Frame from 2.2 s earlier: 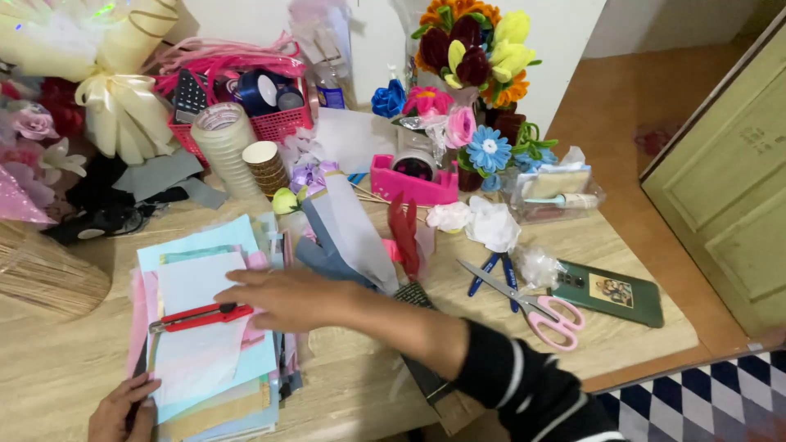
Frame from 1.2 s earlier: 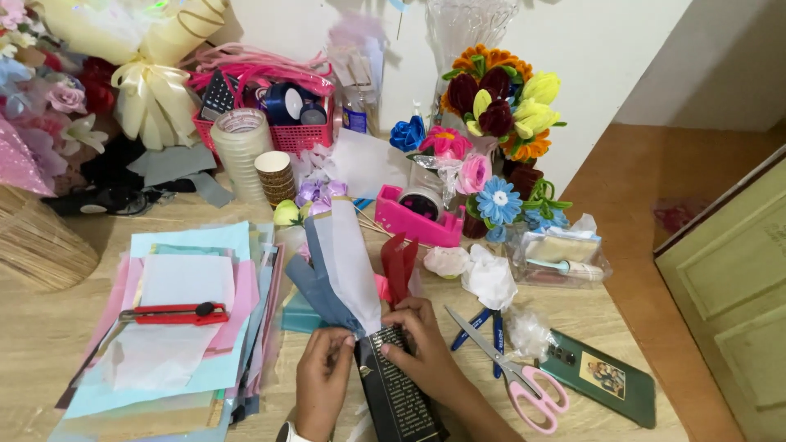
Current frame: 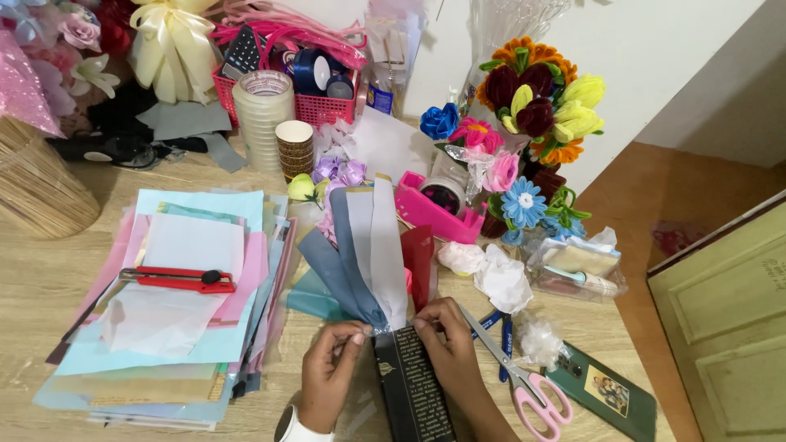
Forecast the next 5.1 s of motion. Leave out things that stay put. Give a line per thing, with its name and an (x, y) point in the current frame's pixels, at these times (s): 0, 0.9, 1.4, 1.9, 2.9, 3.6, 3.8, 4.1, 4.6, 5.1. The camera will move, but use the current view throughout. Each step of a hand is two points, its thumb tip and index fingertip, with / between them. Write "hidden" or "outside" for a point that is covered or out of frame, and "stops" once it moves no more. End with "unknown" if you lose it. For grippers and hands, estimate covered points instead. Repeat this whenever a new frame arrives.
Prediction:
red wrapping sheet: (419, 264) (434, 263) (445, 268) (447, 273) (442, 275) (444, 275) (447, 273) (446, 273) (436, 275) (416, 266)
left hand: (358, 337)/(362, 334) (347, 331)/(351, 327) (415, 358)/(386, 305) (404, 356)/(392, 315) (409, 369)/(412, 327) (408, 364)/(399, 323) (402, 359)/(394, 323) (415, 358)/(409, 320) (392, 349)/(396, 330) (395, 357)/(398, 343)
right hand: (419, 321)/(416, 327) (429, 322)/(418, 331) (427, 326)/(417, 329) (422, 327)/(417, 326) (405, 338)/(409, 323) (422, 325)/(419, 334) (429, 328)/(426, 333) (426, 333)/(422, 335) (459, 320)/(454, 324) (451, 299)/(447, 304)

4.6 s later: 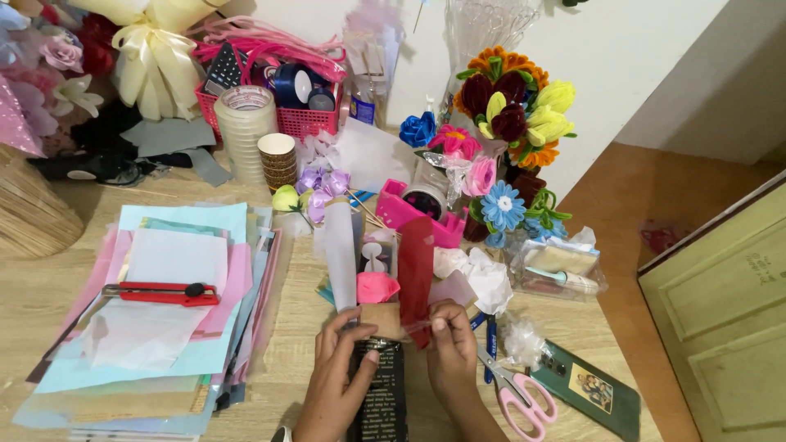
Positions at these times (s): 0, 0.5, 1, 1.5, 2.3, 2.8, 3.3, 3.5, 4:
red wrapping sheet: (415, 276) (394, 269) (361, 257) (365, 256) (366, 254) (361, 257) (348, 273) (351, 270) (333, 279)
bouquet wrapper of black printed paper and colored sheets: (378, 336) (372, 338) (355, 330) (359, 333) (367, 354) stops
left hand: (372, 351)/(377, 332) (374, 357)/(378, 344) (368, 341)/(361, 337) (367, 338)/(363, 332) (351, 343)/(353, 342) (351, 345)/(357, 345) (339, 352)/(346, 354) (336, 348)/(341, 347) (348, 314)/(351, 302)
right hand: (438, 319)/(434, 324) (428, 299)/(425, 304) (358, 318)/(362, 328) (363, 324)/(365, 332) (358, 336)/(359, 322) (366, 327)/(366, 335) (389, 306)/(387, 313) (396, 301)/(391, 309) (360, 341)/(357, 340)

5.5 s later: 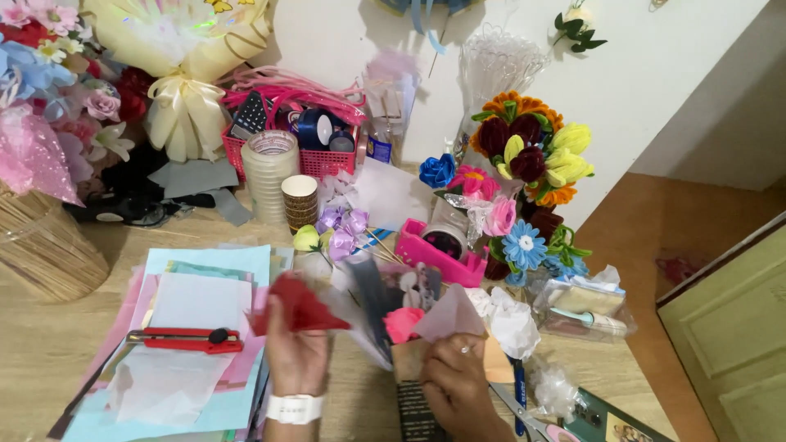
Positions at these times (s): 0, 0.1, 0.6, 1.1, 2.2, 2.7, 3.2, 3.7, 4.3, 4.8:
red wrapping sheet: (298, 308) (294, 308) (366, 324) (374, 326) (392, 313) (410, 321) (420, 344) (424, 355) (430, 351) (412, 336)
left hand: (274, 297)/(285, 276) (267, 293)/(282, 270) (370, 329)/(379, 312) (380, 335)/(383, 317) (412, 358)/(397, 309) (397, 286)/(407, 255) (383, 307)/(386, 305) (385, 309)/(385, 312) (388, 311)/(385, 316) (379, 309)/(375, 301)
right hand: (431, 367)/(428, 385) (436, 361)/(426, 361) (454, 341)/(452, 342) (450, 324)/(442, 328) (386, 317)/(384, 305) (409, 316)/(401, 315) (414, 320)/(404, 322) (408, 326)/(406, 333) (423, 323)/(406, 327) (403, 326)/(418, 315)

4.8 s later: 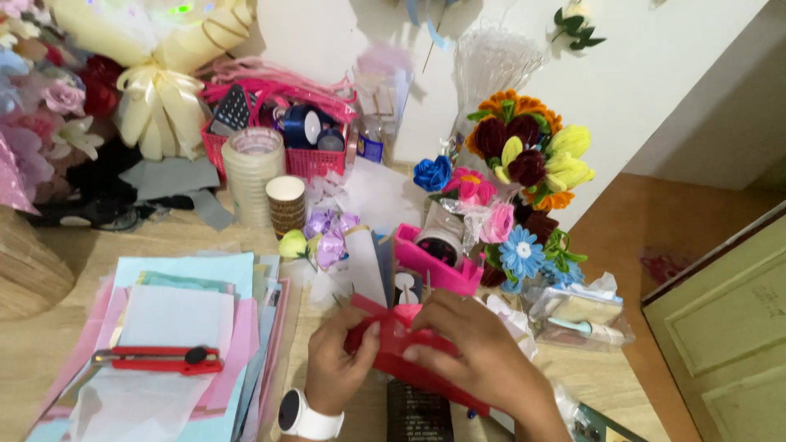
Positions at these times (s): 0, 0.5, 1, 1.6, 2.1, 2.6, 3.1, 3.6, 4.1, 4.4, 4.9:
red wrapping sheet: (411, 360) (414, 380) (401, 397) (393, 400) (384, 395) (388, 390) (401, 378) (397, 370) (362, 346) (341, 343) (335, 354)
left hand: (375, 327)/(370, 318) (378, 323)/(380, 322) (389, 333)/(389, 330) (394, 339)/(389, 341) (377, 330)/(377, 332) (378, 330)/(374, 309) (400, 337)/(394, 335) (398, 335)/(392, 344) (335, 309)/(329, 312) (320, 309)/(314, 319) (317, 304)/(313, 311)
right hand: (403, 352)/(419, 338) (405, 338)/(408, 342) (403, 345)/(390, 340) (423, 366)/(416, 374) (431, 349)/(431, 348) (409, 345)/(413, 352) (404, 330)/(407, 339) (421, 332)/(424, 341) (466, 307)/(469, 319) (438, 347)/(441, 346) (438, 360)/(433, 371)

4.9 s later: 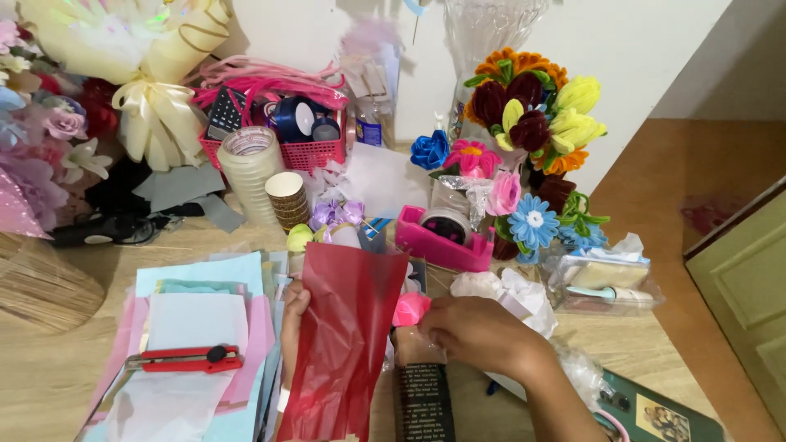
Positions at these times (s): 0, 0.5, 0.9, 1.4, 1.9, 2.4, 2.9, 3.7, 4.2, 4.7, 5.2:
red box cutter: (184, 360) (184, 360) (184, 360) (208, 327) (230, 295) (252, 264) (191, 348) (187, 384) (205, 285) (188, 348) (191, 350)
red wrapping sheet: (341, 338) (358, 327) (364, 300) (162, 343) (149, 349) (170, 352) (183, 360) (187, 344) (177, 361) (188, 348) (181, 367)
left hand: (319, 290)/(317, 298) (318, 289)/(320, 297) (302, 332)/(285, 304) (100, 395)/(102, 373) (192, 419)/(170, 386) (195, 430)/(174, 401) (218, 433)/(181, 393) (202, 415)/(161, 408) (200, 422)/(169, 383) (201, 421)/(167, 385) outside
right hand: (443, 336)/(440, 347) (418, 294)/(412, 273) (419, 285)/(411, 289) (226, 317)/(208, 316) (197, 389)/(169, 346) (260, 287)/(264, 237) (220, 361)/(211, 353) (218, 398)/(209, 379) (234, 293)/(221, 289) (213, 369)/(181, 351) (220, 365)/(190, 351)

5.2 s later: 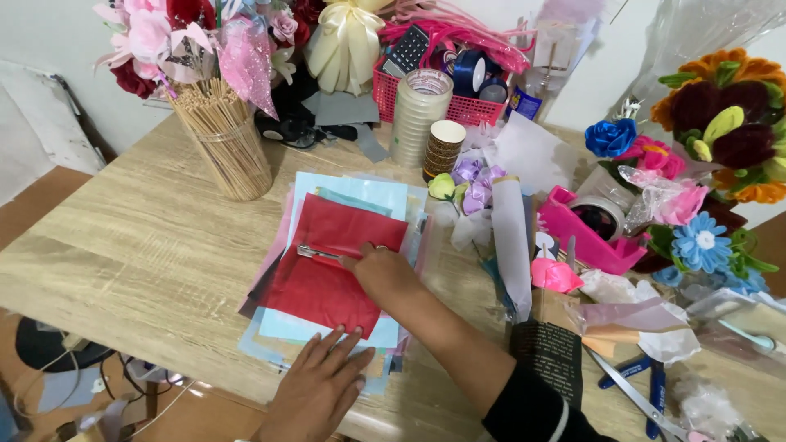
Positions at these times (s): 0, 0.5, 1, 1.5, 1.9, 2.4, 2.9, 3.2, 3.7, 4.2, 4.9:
red box cutter: (335, 258) (339, 259) (332, 296) (323, 339) (389, 285) (348, 242) (338, 256) (347, 217) (334, 274) (322, 328) (346, 246)
red wrapping sheet: (334, 268) (334, 257) (345, 244) (348, 262) (344, 262) (332, 271) (336, 273) (331, 274) (338, 257) (349, 270) (322, 262)
left hand: (361, 382)/(372, 352) (360, 346)/(359, 329) (352, 239)/(347, 240) (356, 272)/(347, 253) (374, 292)/(348, 249) (376, 320)/(347, 271) (370, 330)/(344, 283) (369, 340)/(342, 287) (336, 304)/(318, 282) (351, 256)/(355, 246) (362, 308)/(331, 261)
right hand: (365, 277)/(342, 257) (364, 277)/(344, 260) (358, 280)/(341, 275) (345, 351)/(332, 344) (425, 315)/(390, 285) (359, 258)/(358, 252) (365, 286)/(348, 254) (367, 233)/(360, 219) (353, 297)/(341, 273) (350, 339)/(341, 323) (362, 260)/(359, 255)

